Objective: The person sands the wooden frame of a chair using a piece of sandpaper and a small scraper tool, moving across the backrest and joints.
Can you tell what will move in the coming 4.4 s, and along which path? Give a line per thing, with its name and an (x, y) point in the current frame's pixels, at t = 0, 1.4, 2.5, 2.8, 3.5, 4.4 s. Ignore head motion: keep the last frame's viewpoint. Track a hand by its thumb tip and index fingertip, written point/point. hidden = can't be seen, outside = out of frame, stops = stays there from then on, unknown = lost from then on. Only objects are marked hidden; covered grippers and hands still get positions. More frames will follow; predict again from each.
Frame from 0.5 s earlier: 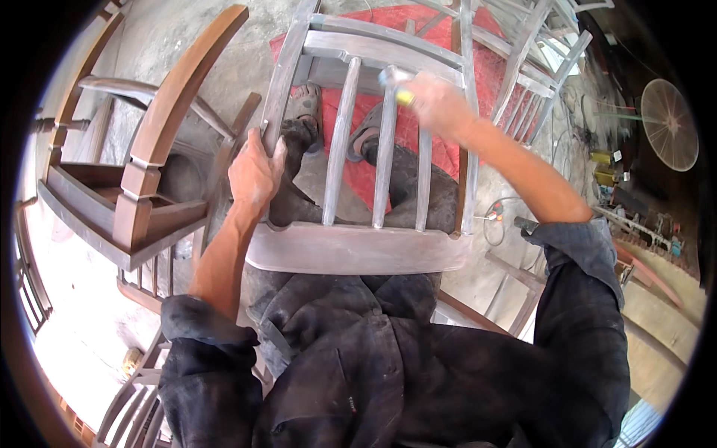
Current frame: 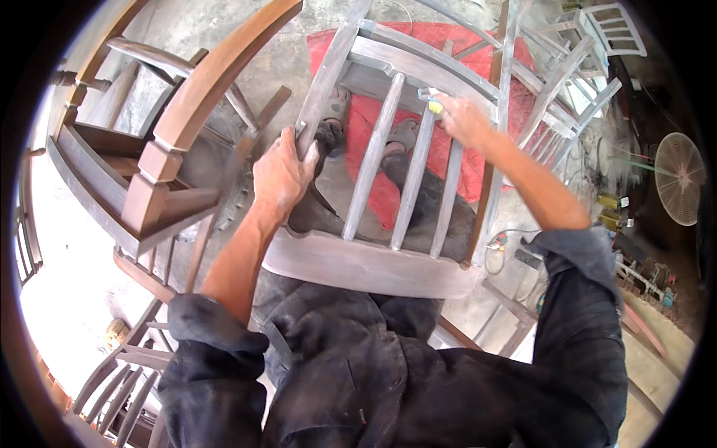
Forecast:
folded blue and yellow sandpaper: (431, 100) (431, 96) (346, 230) (352, 230) (350, 45) (296, 152)
small metal scraper: (300, 129) (298, 130) (300, 129) (303, 132) (310, 138) (215, 244)
left hand: (314, 145)/(292, 133) (313, 149)/(292, 137) (314, 146)/(292, 140) (316, 148)/(294, 141) (320, 158)/(297, 137) (221, 245)/(218, 240)
right hand: (441, 116)/(428, 103) (433, 115)/(431, 99) (364, 224)/(349, 217) (367, 223)/(352, 212) (352, 62)/(344, 48) (318, 172)/(293, 161)

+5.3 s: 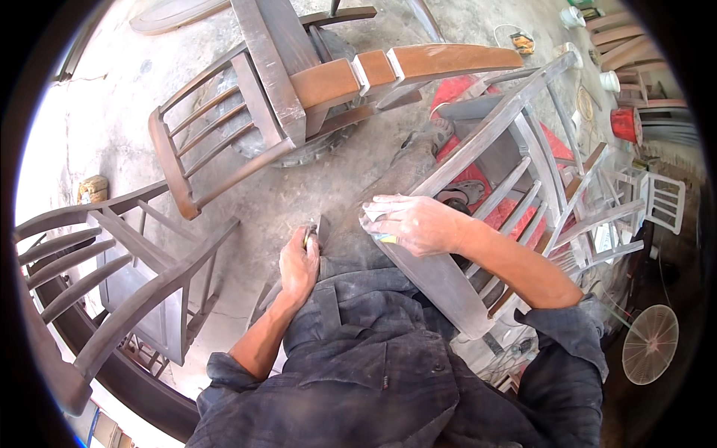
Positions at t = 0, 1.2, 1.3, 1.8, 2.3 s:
folded blue and yellow sandpaper: (374, 221) (492, 130) (449, 145) (421, 182) (496, 214)
small metal scraper: (315, 231) (328, 202) (321, 194) (362, 186) hidden
left hand: (308, 238)/(310, 230) (323, 208)/(326, 199) (326, 202)/(329, 193) (363, 191)/(365, 182) (397, 190)/(379, 183)
right hand: (400, 233)/(379, 218) (474, 148)/(478, 131) (442, 169)/(449, 151) (427, 188)/(433, 171) (484, 231)/(497, 215)

